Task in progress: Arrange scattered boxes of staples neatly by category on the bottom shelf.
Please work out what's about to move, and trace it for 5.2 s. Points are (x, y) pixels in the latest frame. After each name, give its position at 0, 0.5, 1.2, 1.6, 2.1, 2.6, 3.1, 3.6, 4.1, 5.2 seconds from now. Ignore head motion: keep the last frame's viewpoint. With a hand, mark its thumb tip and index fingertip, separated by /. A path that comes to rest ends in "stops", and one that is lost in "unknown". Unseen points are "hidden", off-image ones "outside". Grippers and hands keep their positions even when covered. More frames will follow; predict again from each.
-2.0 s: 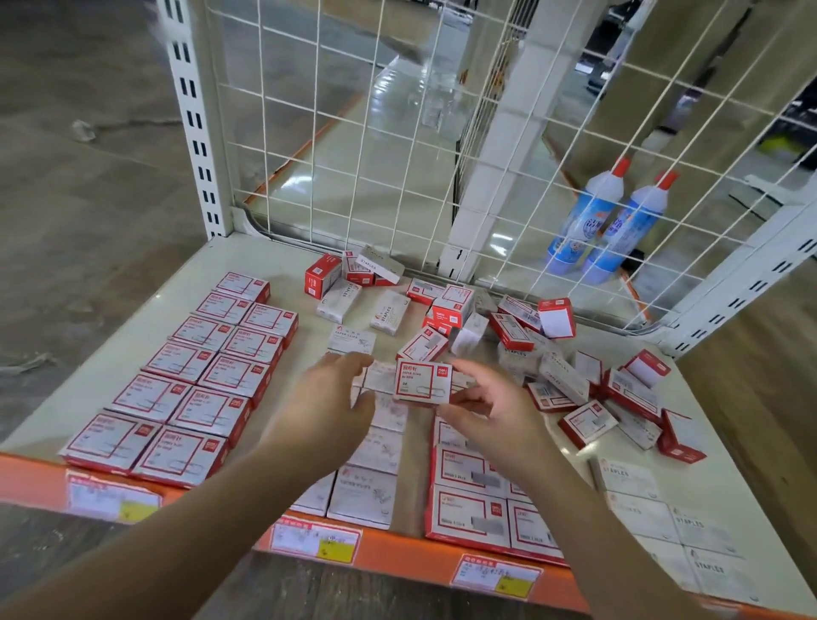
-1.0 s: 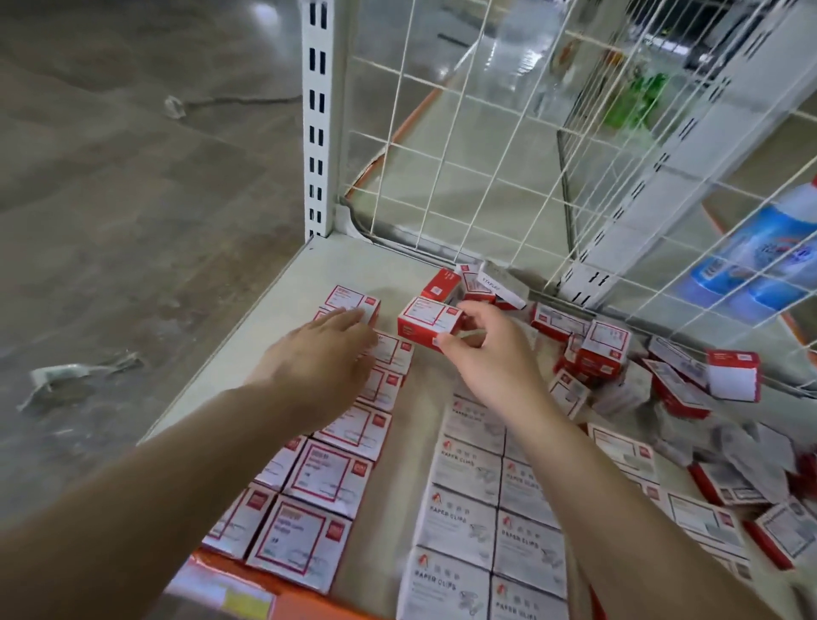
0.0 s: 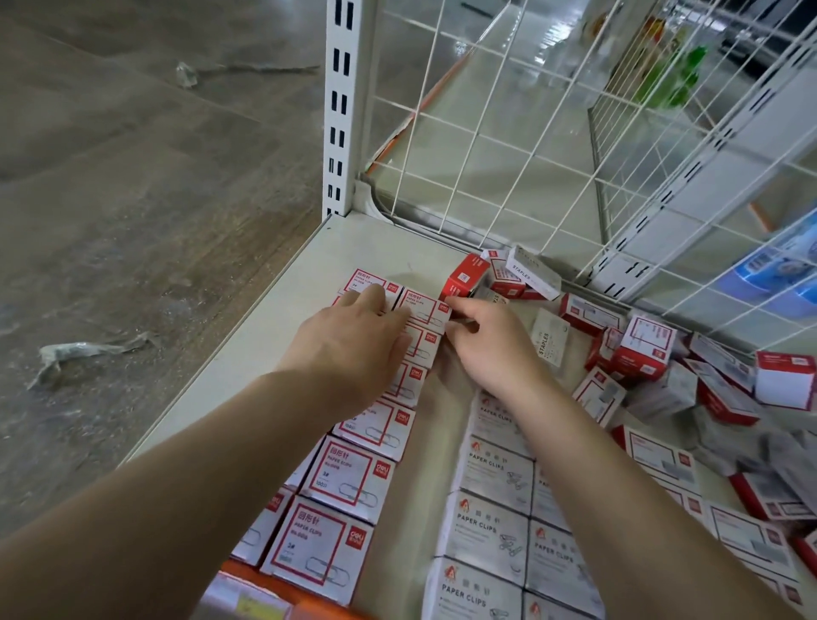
white paper clip box: (661, 391) (661, 391) (661, 391) (661, 391) (661, 391) (662, 393) (714, 421) (674, 485) (664, 519) (666, 502)
left hand: (418, 319)/(418, 290) (415, 323)/(416, 292) (462, 359)/(459, 330) (595, 453)/(581, 420) (714, 552)/(695, 485) (715, 541)/(685, 486) (697, 508)/(673, 444) (708, 511)/(664, 461) (622, 599)/(635, 539) (633, 513)/(622, 469)
right hand: (445, 314)/(431, 293) (444, 316)/(437, 289) (546, 351)/(526, 318) (658, 424)/(628, 400) (718, 427)/(718, 380) (688, 397)/(688, 367) (761, 412)/(755, 394) (740, 480)/(722, 476) (725, 495)/(702, 518) (712, 564)/(740, 493)

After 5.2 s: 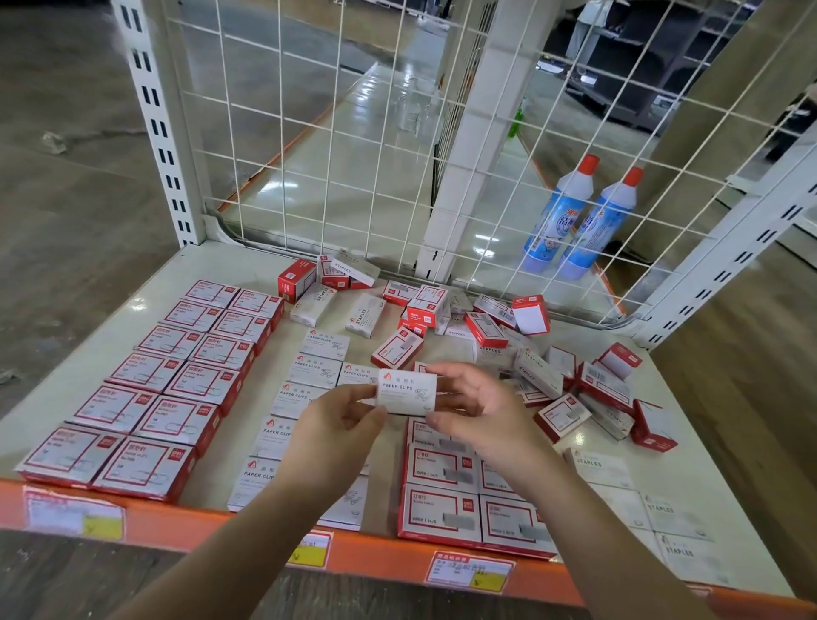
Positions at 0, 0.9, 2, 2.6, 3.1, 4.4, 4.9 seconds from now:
white paper clip box: (406, 391) (401, 364) (412, 361) (411, 375) (403, 353) (365, 348) (363, 350)
left hand: (380, 400)/(380, 377) (348, 375)/(354, 339) (354, 363)/(363, 341) (353, 366)/(363, 347) (353, 363)/(365, 348) (349, 362)/(361, 342) (323, 350)/(323, 332)
right hand: (423, 417)/(421, 365) (416, 375)/(421, 342) (419, 367)/(423, 356) (419, 381)/(419, 365) (410, 360)/(415, 359) (378, 338)/(371, 333) (357, 369)/(368, 333)

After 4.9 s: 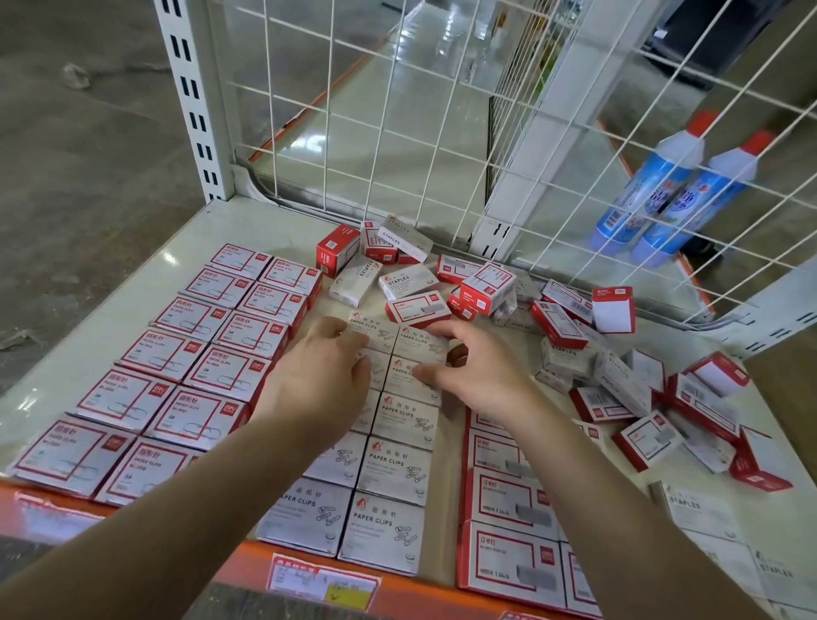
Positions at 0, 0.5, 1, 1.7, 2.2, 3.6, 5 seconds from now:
red and white paper clip box: (486, 286) (486, 286) (486, 286) (484, 297) (466, 352) (436, 383) (389, 362)
left hand: (370, 341)/(369, 317) (368, 346)/(370, 319) (432, 365)/(443, 322) (441, 359)/(443, 336) (421, 346)/(421, 321) (406, 396)/(418, 377) (305, 359)/(318, 315)
right hand: (408, 365)/(421, 320) (408, 366)/(418, 324) (490, 319)/(502, 291) (479, 314)/(506, 277) (473, 392)/(483, 323) (458, 419)/(453, 363) (397, 395)/(404, 342)

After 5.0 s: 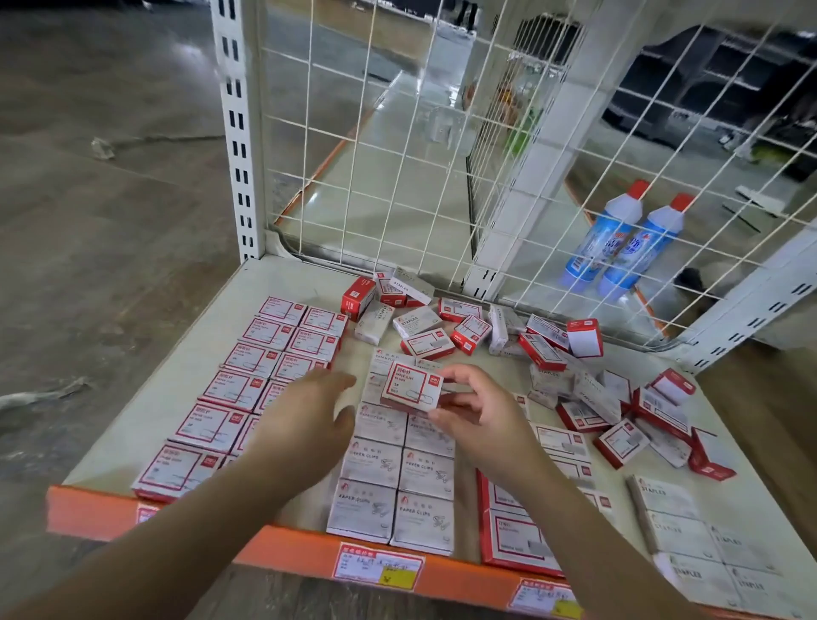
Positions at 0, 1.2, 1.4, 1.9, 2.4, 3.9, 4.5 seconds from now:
red and white paper clip box: (412, 387) (327, 297) (325, 295) (307, 284) (295, 290) stops
left hand: (353, 386)/(358, 352) (308, 322)/(304, 301) (302, 318)/(305, 309) (304, 310)/(308, 307) (303, 308)/(307, 309) (309, 314)/(316, 306) (310, 316)/(315, 305)
right hand: (426, 411)/(429, 369) (339, 298)/(348, 280) (335, 295)/(345, 277) (320, 284)/(325, 270) (315, 294)/(312, 282) stops

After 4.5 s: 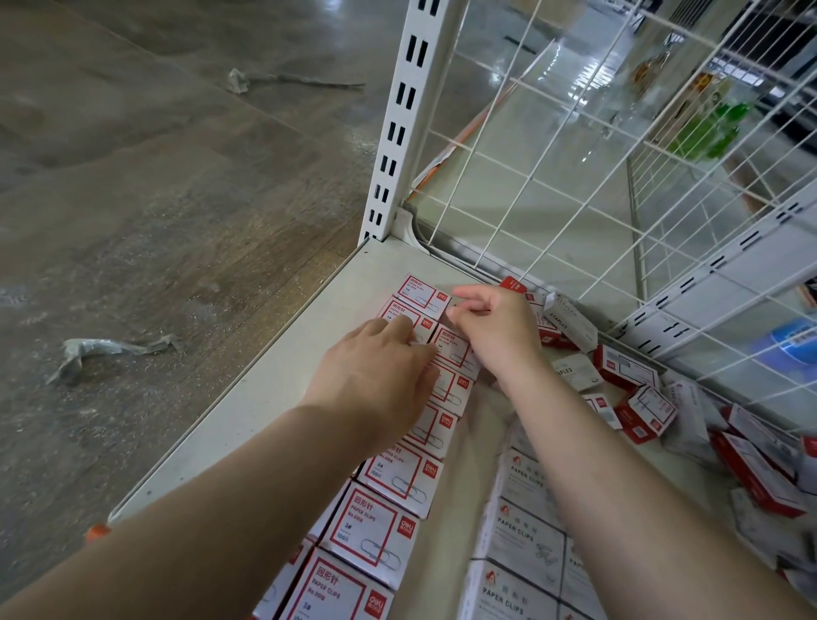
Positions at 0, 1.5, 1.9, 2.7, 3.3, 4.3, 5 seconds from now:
red and white paper clip box: (513, 286) (546, 314) (555, 391) (527, 421) (560, 485) (538, 413) (529, 430)
left hand: (452, 350)/(451, 328) (486, 385)/(480, 333) (529, 431)/(496, 372) (491, 424)/(508, 423) (519, 451)/(539, 443) (501, 423)/(522, 410) (479, 417)/(485, 374)
right hand: (450, 306)/(448, 284) (531, 310)/(560, 287) (555, 372)/(563, 364) (570, 404)/(552, 409) (563, 429)/(548, 410) (569, 413)/(564, 362) (531, 474)/(554, 399)

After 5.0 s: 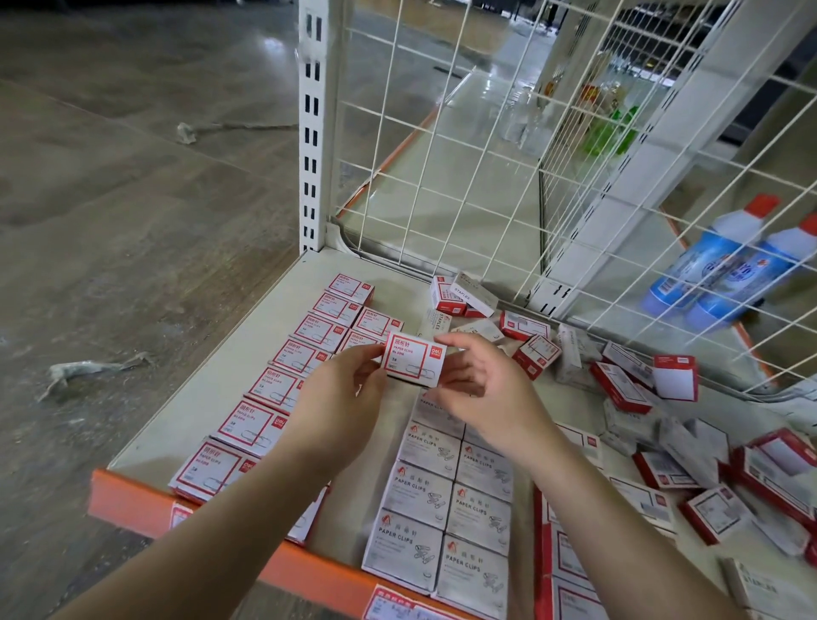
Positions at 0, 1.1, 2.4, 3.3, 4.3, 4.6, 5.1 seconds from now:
red and white paper clip box: (414, 359) (408, 293) (389, 303) stops
white staples box: (438, 325) (438, 325) (438, 325) (429, 326) (465, 351) (468, 405) (496, 455)
left hand: (380, 358)/(387, 330) (369, 322)/(382, 290) (371, 317)/(383, 299) (388, 345)/(392, 337) (411, 376)/(419, 362) (413, 383)/(431, 410) (451, 442)/(450, 416)
right hand: (424, 394)/(430, 336) (414, 305)/(424, 281) (416, 304)/(411, 280) (403, 334)/(435, 350) (484, 361)/(480, 334) (482, 426)/(480, 379) (517, 471)/(512, 405)

